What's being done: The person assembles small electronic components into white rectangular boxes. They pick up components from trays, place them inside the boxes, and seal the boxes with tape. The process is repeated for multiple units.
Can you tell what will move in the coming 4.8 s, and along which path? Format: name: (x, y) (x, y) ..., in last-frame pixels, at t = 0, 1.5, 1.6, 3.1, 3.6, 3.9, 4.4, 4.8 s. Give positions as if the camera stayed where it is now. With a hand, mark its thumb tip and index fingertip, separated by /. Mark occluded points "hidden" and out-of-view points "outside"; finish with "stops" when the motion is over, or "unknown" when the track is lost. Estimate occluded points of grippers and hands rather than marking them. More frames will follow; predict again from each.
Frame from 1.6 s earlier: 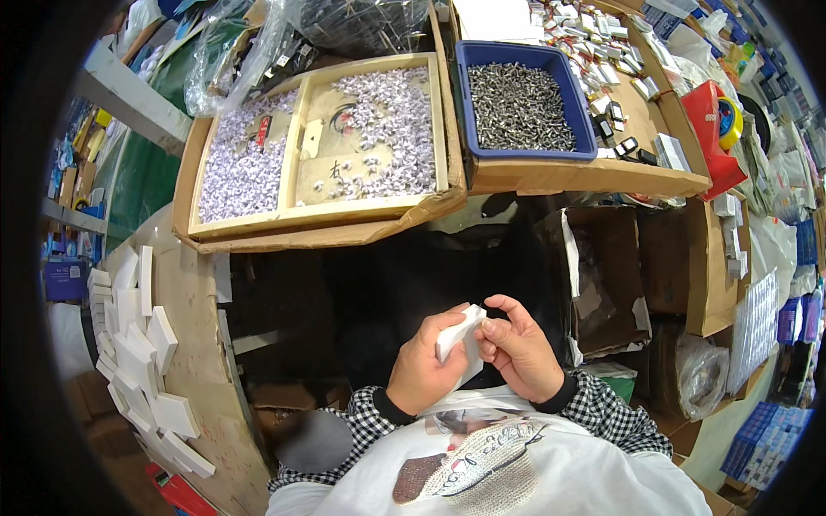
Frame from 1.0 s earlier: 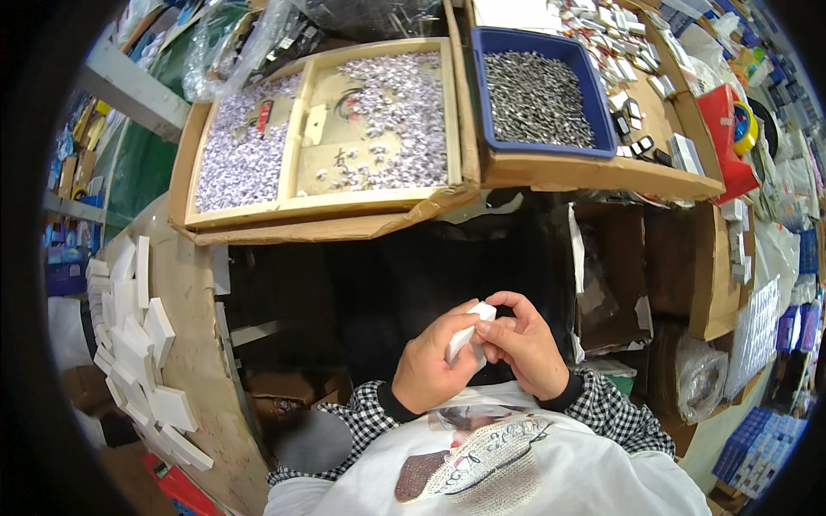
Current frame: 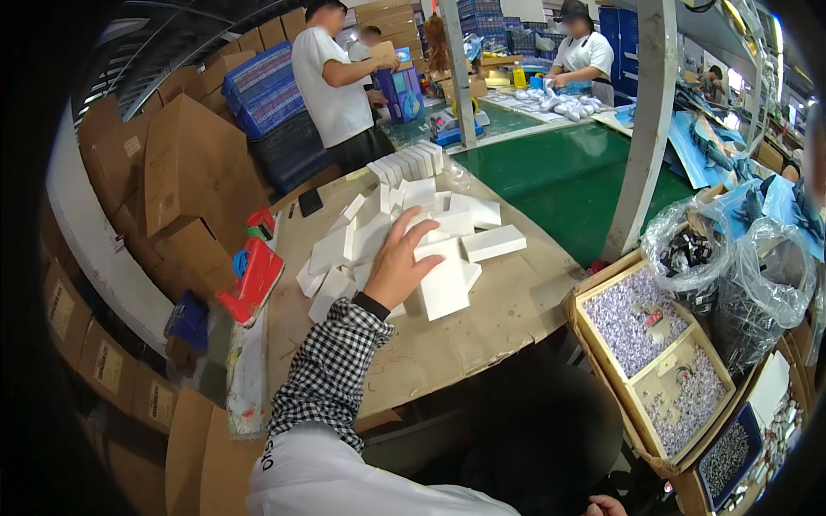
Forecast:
left hand: (438, 259)/(438, 232) (569, 446)/(569, 452) (569, 446)/(569, 452) (566, 450)/(567, 455) (565, 450)/(565, 454) (565, 449)/(566, 453) (559, 446)/(558, 451) (555, 446)/(555, 451)
right hand: (593, 507)/(590, 498) (757, 317)/(761, 306) (757, 317)/(760, 307) (754, 315)/(758, 302) (770, 286)/(776, 278) (769, 285)/(771, 262) (764, 292)/(764, 260) (775, 281)/(779, 250)

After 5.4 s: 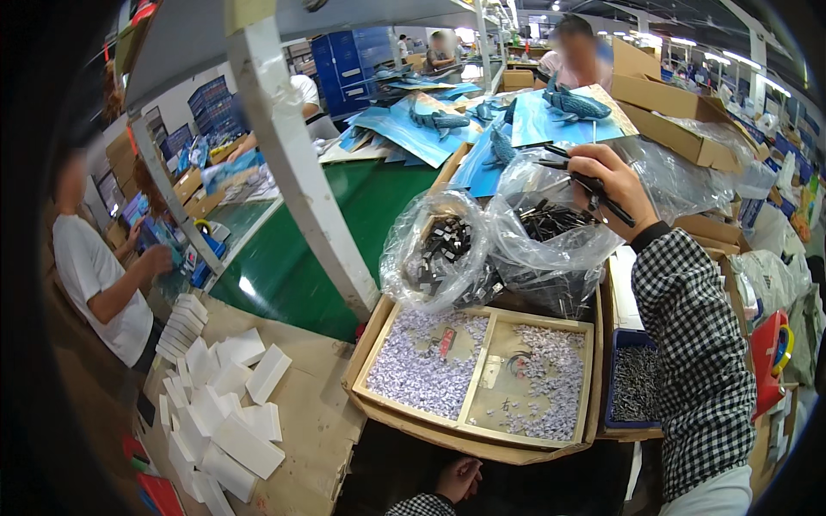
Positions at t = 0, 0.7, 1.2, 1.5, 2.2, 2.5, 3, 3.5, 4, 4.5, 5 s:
bunch of small black screwdrivers: (587, 179) (651, 149) (719, 221) (747, 319) (717, 365) (700, 364) (694, 385) stops
left hand: (479, 464)/(482, 468) (471, 465)/(471, 471) (470, 464)/(469, 472) (469, 461)/(467, 464) (470, 464)/(471, 466) (463, 464)/(465, 465) (472, 465)/(473, 467) (483, 465)/(487, 469) (483, 456)/(489, 460) (495, 441)/(502, 443) (485, 461)/(492, 463)
right hand: (584, 191)/(570, 169) (645, 129)/(640, 128) (709, 188)/(698, 195) (734, 285)/(726, 285) (688, 366)/(694, 349) (678, 365)/(695, 324) (687, 360)/(688, 346) (573, 364)/(567, 353) (454, 251)/(464, 241) (472, 254)/(463, 218) (463, 238)/(458, 224)

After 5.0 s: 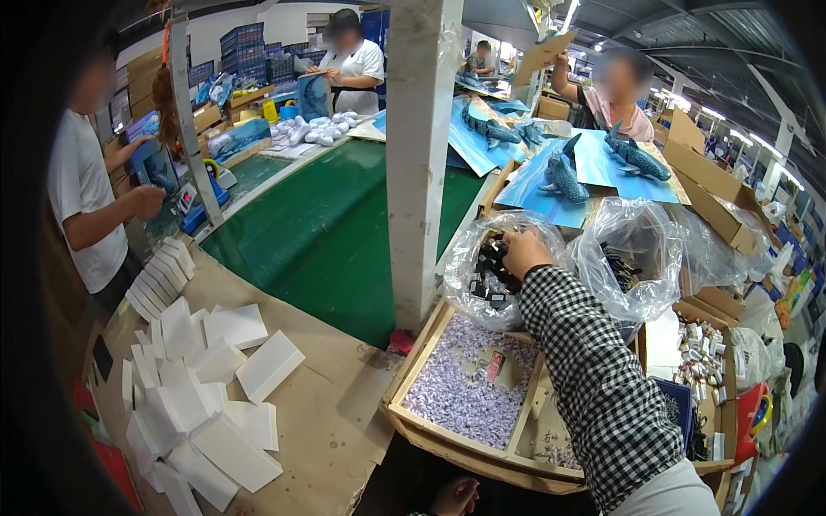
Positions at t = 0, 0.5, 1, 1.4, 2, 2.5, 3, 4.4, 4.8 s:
handful of black USB chargers: (503, 246) (496, 236) (515, 267) (733, 381) (692, 419) (696, 425) (698, 431) stops
black USB charger: hidden hidden hidden (613, 443) (613, 443) (568, 440) (625, 420) hidden hidden
white cardboard box: hidden hidden hidden hidden hidden hidden hidden (665, 323) (638, 459)
left hand: (474, 480)/(478, 483) (474, 483)/(478, 486) (468, 484)/(470, 486) (460, 482)/(459, 482) outside/(574, 513) (544, 436)/(523, 427) (589, 424)/(589, 412) outside outside/(602, 466)
right hand: (508, 257)/(504, 242) (497, 247)/(491, 229) (511, 287)/(509, 261) (713, 378)/(720, 367) (675, 435)/(694, 393) (690, 436)/(700, 412) (707, 440)/(711, 431) (679, 325)/(677, 333) (668, 456)/(660, 459)

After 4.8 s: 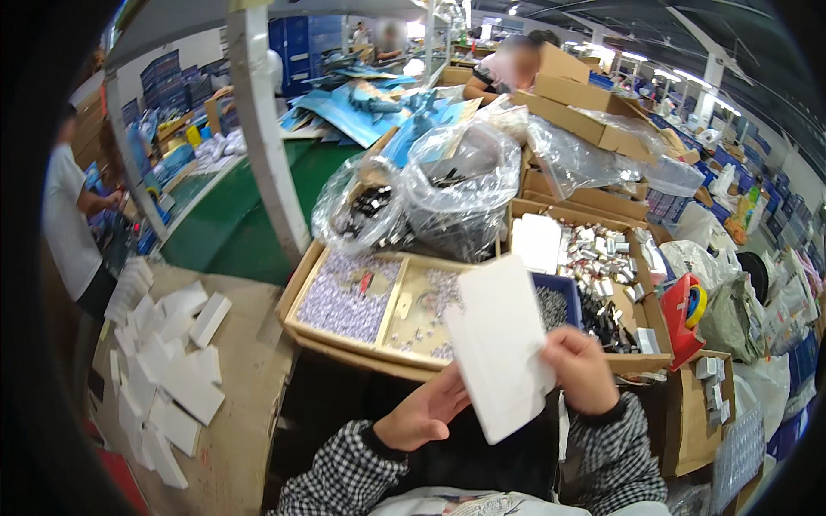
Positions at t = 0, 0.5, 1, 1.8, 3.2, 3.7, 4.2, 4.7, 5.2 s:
white cardboard box: (498, 346) (460, 456) (482, 441) (493, 440) (480, 456) (484, 461) (488, 439) (492, 437) (487, 448)
left hand: (442, 429)/(474, 361) outside/(500, 430) (476, 457)/(475, 405) (484, 445)/(476, 413) (471, 434)/(476, 414) (475, 445)/(481, 437) (494, 444)/(479, 403) (491, 457)/(483, 406) (493, 451)/(479, 412)
right hand: (541, 343)/(537, 349) (497, 453)/(490, 438) (507, 449)/(505, 416) (514, 438)/(511, 412) (504, 435)/(501, 418) (510, 448)/(505, 438) (500, 426)/(498, 410) (504, 421)/(503, 410) (494, 435)/(491, 414)

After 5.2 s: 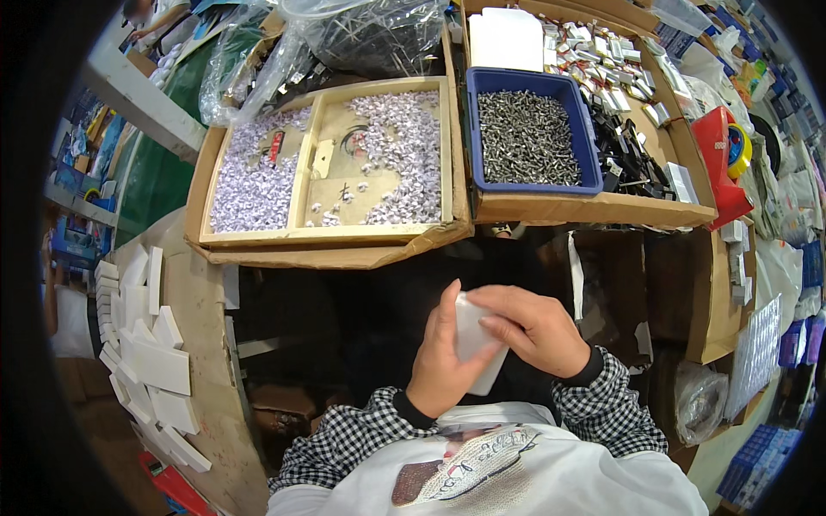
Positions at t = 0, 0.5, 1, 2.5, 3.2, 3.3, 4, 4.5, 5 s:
white cardboard box: (479, 342) (472, 359) (470, 357) (460, 360) (467, 358) (468, 361) (464, 352) (466, 353) (459, 358)
piece of clear tape: hidden hidden hidden (738, 197) (586, 289) (531, 315) (487, 322) (475, 327) hidden
left hand: (490, 341)/(462, 288) (467, 348)/(464, 316) (459, 341)/(460, 321) (448, 331)/(444, 314) (462, 340)/(458, 318) (468, 347)/(464, 323) (464, 358)/(455, 315) (460, 359)/(465, 325) (458, 343)/(452, 321)
right hand: (486, 324)/(476, 293) (498, 343)/(496, 318) (494, 338)/(490, 322) (748, 213)/(738, 212) (592, 297)/(582, 289) (537, 327)/(530, 301) (491, 330)/(492, 309) (478, 331)/(483, 310) (458, 370)/(469, 320)

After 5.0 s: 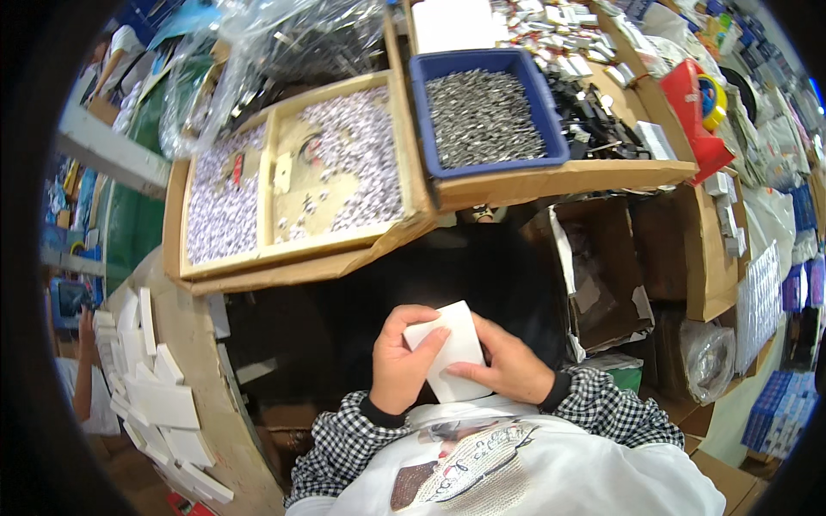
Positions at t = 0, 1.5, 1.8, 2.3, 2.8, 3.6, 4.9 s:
white cardboard box: (450, 352) (482, 336) (480, 333) (471, 329) (469, 326) (477, 334) (468, 332)
small translucent packet: hidden (660, 115) (595, 71) (569, 67) (557, 182) (476, 308) hidden
left hand: (446, 337)/(437, 316) (489, 363)/(487, 312) (484, 359)/(483, 310) (479, 358)/(472, 302) (430, 342)/(486, 308) (431, 319)/(500, 314) (433, 352)/(479, 309)
right hand: (451, 364)/(456, 312) (666, 105)/(658, 82) (597, 64)/(590, 53) (551, 53)/(555, 48) (562, 153)/(566, 130) (505, 303)/(498, 291) (622, 115)/(621, 115)

